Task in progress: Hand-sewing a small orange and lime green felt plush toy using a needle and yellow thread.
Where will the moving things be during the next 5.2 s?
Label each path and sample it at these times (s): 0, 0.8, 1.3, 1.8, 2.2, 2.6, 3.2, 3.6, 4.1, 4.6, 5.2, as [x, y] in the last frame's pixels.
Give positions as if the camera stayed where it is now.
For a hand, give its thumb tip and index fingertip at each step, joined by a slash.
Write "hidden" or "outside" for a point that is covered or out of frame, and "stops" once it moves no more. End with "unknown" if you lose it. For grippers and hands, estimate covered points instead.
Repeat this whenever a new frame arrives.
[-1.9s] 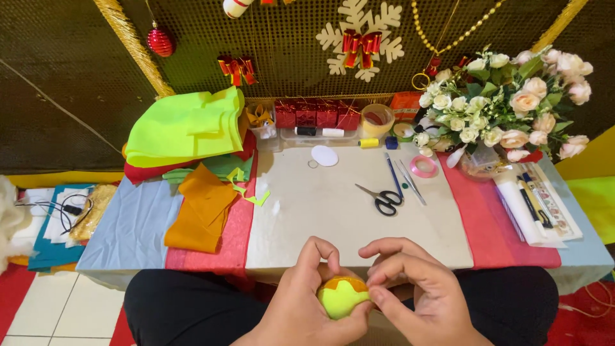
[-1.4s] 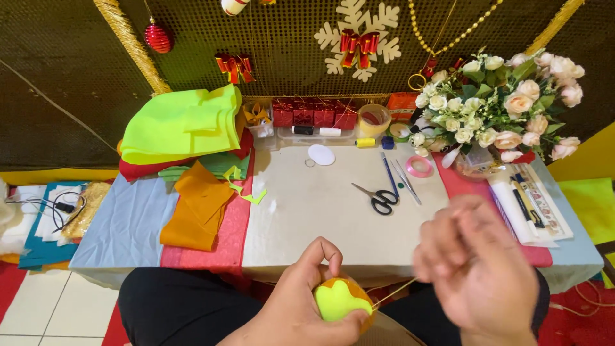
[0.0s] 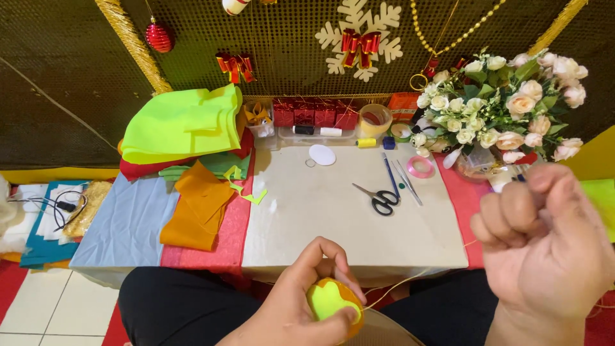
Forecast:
orange and lime green felt plush: [336, 306] [334, 278] [333, 280] [334, 281] [337, 294] [338, 297] [336, 299] [337, 301] [338, 302] [339, 298] [344, 290]
sewing needle with yellow thread: [530, 177] [364, 288] [365, 288] [364, 290] [368, 295] [369, 296] [367, 300] [367, 301] [369, 300] [370, 293] [373, 281]
left hand: [344, 314]/[343, 274] [348, 287]/[323, 231] [347, 289]/[320, 233] [349, 291]/[329, 249] [349, 293]/[345, 274] [351, 295]/[347, 278] [348, 290]/[345, 277] [349, 291]/[347, 278] [349, 288]/[349, 280] [352, 286]/[352, 275] [355, 284]/[344, 248]
right hand: [564, 186]/[535, 192] [375, 302]/[376, 300] [375, 299]/[374, 300] [372, 301]/[378, 302] [374, 310]/[389, 306] [376, 312]/[386, 309] [374, 317]/[383, 314] [375, 318]/[385, 316] [376, 313]/[383, 312] [375, 302]/[381, 302] [376, 305]/[385, 282]

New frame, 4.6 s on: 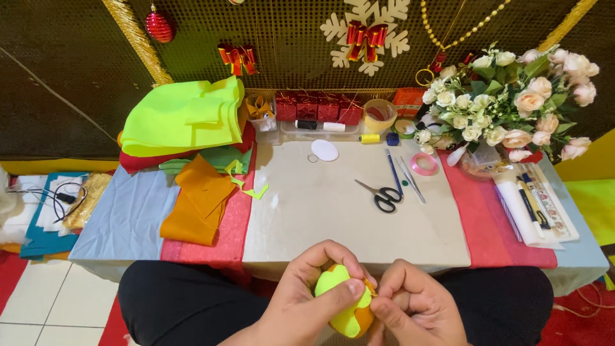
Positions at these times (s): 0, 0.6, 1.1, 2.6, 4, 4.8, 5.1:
orange and lime green felt plush: [344, 301] [348, 293] [354, 298] [347, 289] [344, 281] [343, 295] [344, 297]
sewing needle with yellow thread: [374, 294] [378, 284] [370, 281] [374, 268] [373, 293] [372, 307] [373, 308]
left hand: [357, 289]/[358, 277] [360, 287]/[349, 249] [369, 299]/[353, 242] [361, 298]/[357, 251] [361, 291]/[347, 261] [359, 302]/[356, 281] [359, 304]/[357, 286]
right hand: [379, 304]/[385, 304] [381, 308]/[391, 284] [372, 289]/[372, 288] [478, 238]/[471, 233] [381, 303]/[386, 300] [381, 317]/[387, 310] [382, 318]/[386, 311]

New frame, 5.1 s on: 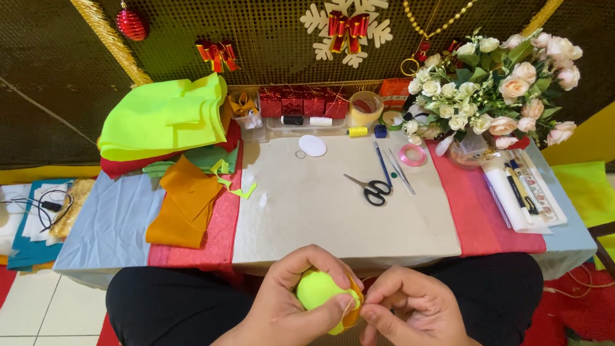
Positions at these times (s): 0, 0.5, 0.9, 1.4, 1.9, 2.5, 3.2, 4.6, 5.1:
orange and lime green felt plush: [329, 299] [330, 303] [328, 301] [328, 299] [328, 299] [328, 296] [329, 285] [325, 292] [323, 299]
sewing needle with yellow thread: [360, 307] [362, 308] [361, 307] [360, 305] [360, 304] [359, 295] [353, 277] [411, 287] [371, 303]
left hand: [345, 305]/[341, 286] [346, 311]/[342, 292] [344, 308]/[340, 289] [344, 306]/[341, 287] [345, 306]/[341, 287] [342, 305]/[329, 260] [353, 298]/[329, 241] [342, 305]/[327, 249] [341, 311]/[317, 257]
right hand: [370, 317]/[374, 309] [369, 318]/[374, 311] [370, 317]/[373, 308] [369, 316]/[371, 306] [368, 315]/[371, 307] [369, 335]/[377, 294] [358, 287]/[357, 282] [425, 284]/[420, 283] [376, 320]/[387, 321]

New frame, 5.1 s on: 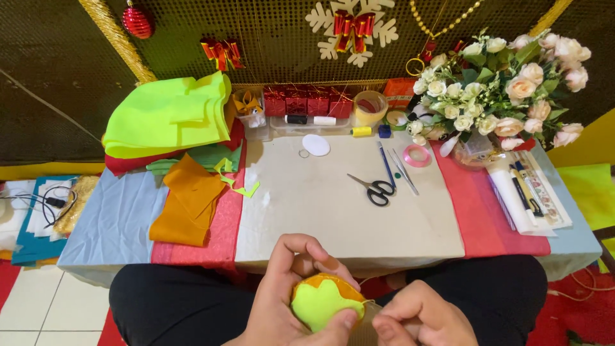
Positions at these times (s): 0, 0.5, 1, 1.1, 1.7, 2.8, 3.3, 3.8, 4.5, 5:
orange and lime green felt plush: [327, 304] [329, 304] [330, 304] [328, 304] [329, 302] [328, 305] [336, 305] [342, 306] [346, 316] [346, 322]
sewing needle with yellow thread: [374, 307] [369, 307] [369, 306] [367, 306] [367, 304] [364, 304] [371, 317] [374, 321] [378, 325] [380, 325]
left hand: [344, 315]/[321, 261] [346, 315]/[324, 262] [345, 315]/[323, 262] [345, 315]/[322, 262] [346, 313]/[324, 260] [347, 313]/[341, 290] [349, 312]/[347, 287] [355, 315]/[352, 291] [364, 329]/[359, 302] [369, 340]/[363, 308]
right hand: [379, 324]/[390, 325] [371, 323]/[384, 328] [370, 322]/[383, 327] [370, 321]/[382, 326] [372, 318]/[384, 324] [370, 318]/[385, 324] [381, 324]/[387, 327] [379, 332]/[391, 330] [384, 336]/[398, 335] [386, 335]/[401, 332]

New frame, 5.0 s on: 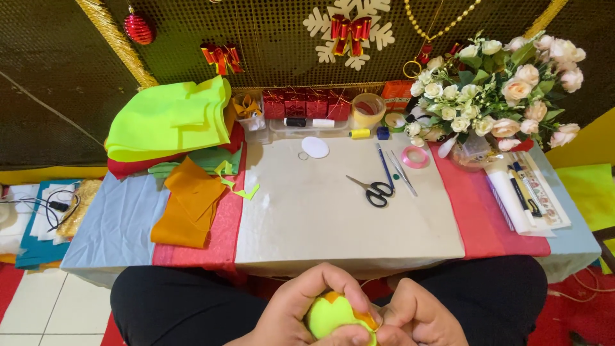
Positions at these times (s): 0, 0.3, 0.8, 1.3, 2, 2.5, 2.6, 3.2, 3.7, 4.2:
orange and lime green felt plush: [340, 320] [341, 323] [339, 315] [336, 309] [341, 298] [345, 314] [346, 315] [348, 318] [328, 302] [328, 304]
sewing needle with yellow thread: [376, 325] [377, 325] [379, 324] [373, 311] [371, 291] [520, 230] [545, 221] [594, 172] [443, 266] [365, 315]
left hand: [362, 338]/[357, 307] [364, 340]/[354, 304] [359, 330]/[342, 285] [356, 318]/[335, 274] [358, 307]/[336, 262] [366, 324]/[350, 270] [366, 327]/[352, 272] [366, 329]/[354, 276] [341, 310]/[323, 264] [340, 310]/[317, 266]
right hand: [381, 334]/[397, 331] [380, 332]/[392, 320] [387, 334]/[391, 337] [373, 319]/[377, 312] [384, 294]/[385, 291] [538, 249]/[519, 239] [559, 240]/[541, 225] [610, 178]/[591, 170] [488, 331]/[454, 327] [375, 327]/[380, 320]

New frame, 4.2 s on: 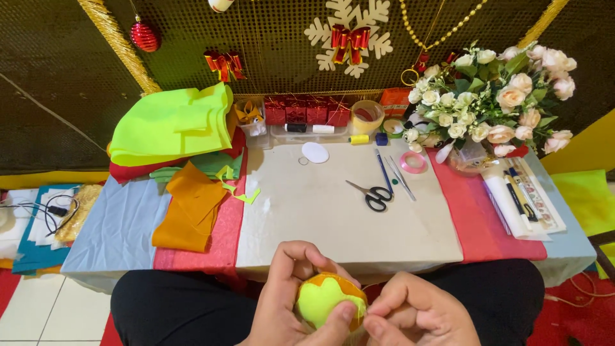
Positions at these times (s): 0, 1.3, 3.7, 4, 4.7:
orange and lime green felt plush: [332, 303] [333, 308] [343, 313] [344, 314] [342, 308]
sewing needle with yellow thread: [366, 315] [363, 308] hidden hidden [387, 255]
left hand: [343, 309]/[320, 266] [352, 311]/[313, 279] [351, 320]/[334, 287] [352, 320]/[334, 287] [348, 315]/[318, 249]
right hand: [376, 328]/[381, 320] [371, 316]/[386, 305] unknown

